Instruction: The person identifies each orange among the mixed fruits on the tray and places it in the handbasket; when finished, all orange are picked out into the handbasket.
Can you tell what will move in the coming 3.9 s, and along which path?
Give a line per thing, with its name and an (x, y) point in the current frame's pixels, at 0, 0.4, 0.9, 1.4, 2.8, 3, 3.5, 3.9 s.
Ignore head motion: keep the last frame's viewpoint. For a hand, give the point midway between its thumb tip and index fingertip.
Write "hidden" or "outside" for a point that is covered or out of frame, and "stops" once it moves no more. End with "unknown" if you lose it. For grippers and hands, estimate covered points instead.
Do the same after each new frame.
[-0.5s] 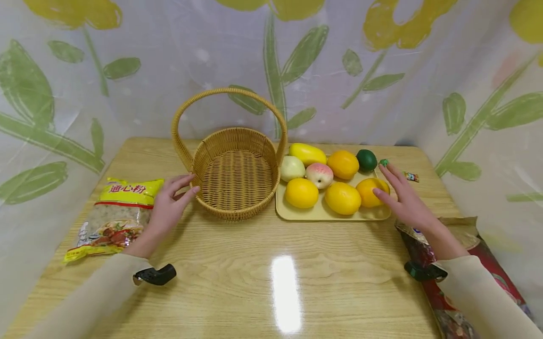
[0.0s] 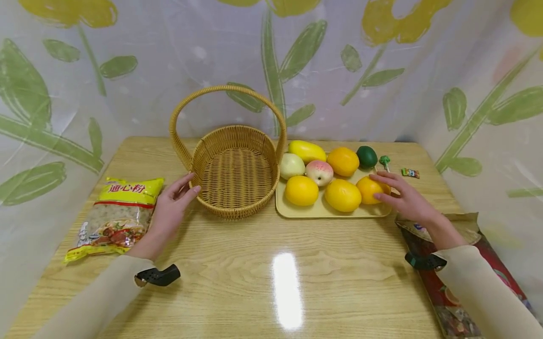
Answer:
orange: (372, 190) (375, 191) (379, 196) (371, 178) (238, 155) (235, 154) (226, 155) (223, 153)
right hand: (364, 186) (362, 187) (362, 191) (358, 169) (225, 144) (222, 143) (218, 147) (215, 144)

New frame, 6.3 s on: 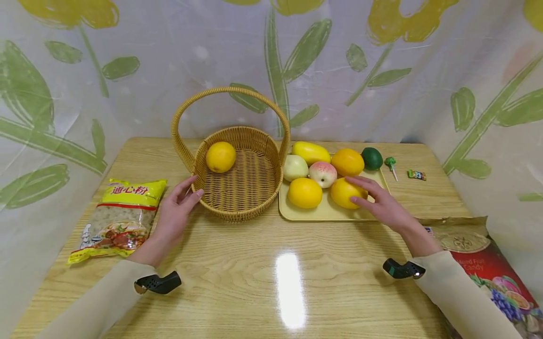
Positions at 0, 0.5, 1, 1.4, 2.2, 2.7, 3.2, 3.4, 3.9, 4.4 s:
orange: (348, 193) (355, 197) (356, 198) (355, 197) (356, 202) (351, 189) (311, 187) (291, 181) (249, 154) (248, 150)
right hand: (340, 189) (347, 189) (347, 188) (345, 189) (342, 194) (341, 179) (302, 178) (280, 173) (237, 143) (236, 141)

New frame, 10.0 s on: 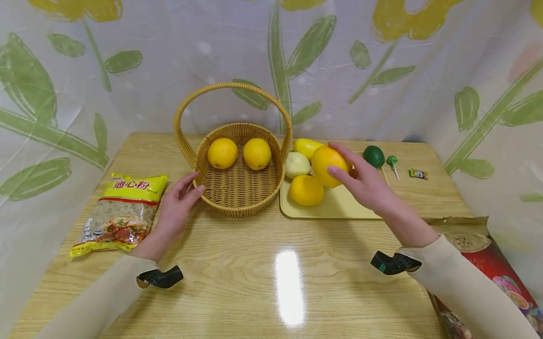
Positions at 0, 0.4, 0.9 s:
orange: (330, 167) (294, 163) (246, 155)
right hand: (321, 156) (282, 154) (231, 147)

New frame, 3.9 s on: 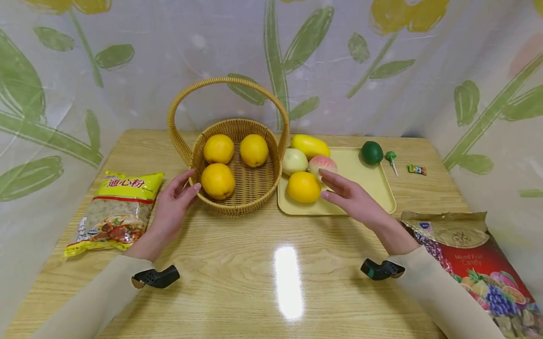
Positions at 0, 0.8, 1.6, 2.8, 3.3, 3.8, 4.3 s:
orange: (304, 187) (306, 190) (305, 189) (307, 182) (299, 169) (268, 158) (245, 143)
right hand: (314, 182) (305, 184) (294, 184) (296, 176) (290, 161) (256, 149) (229, 133)

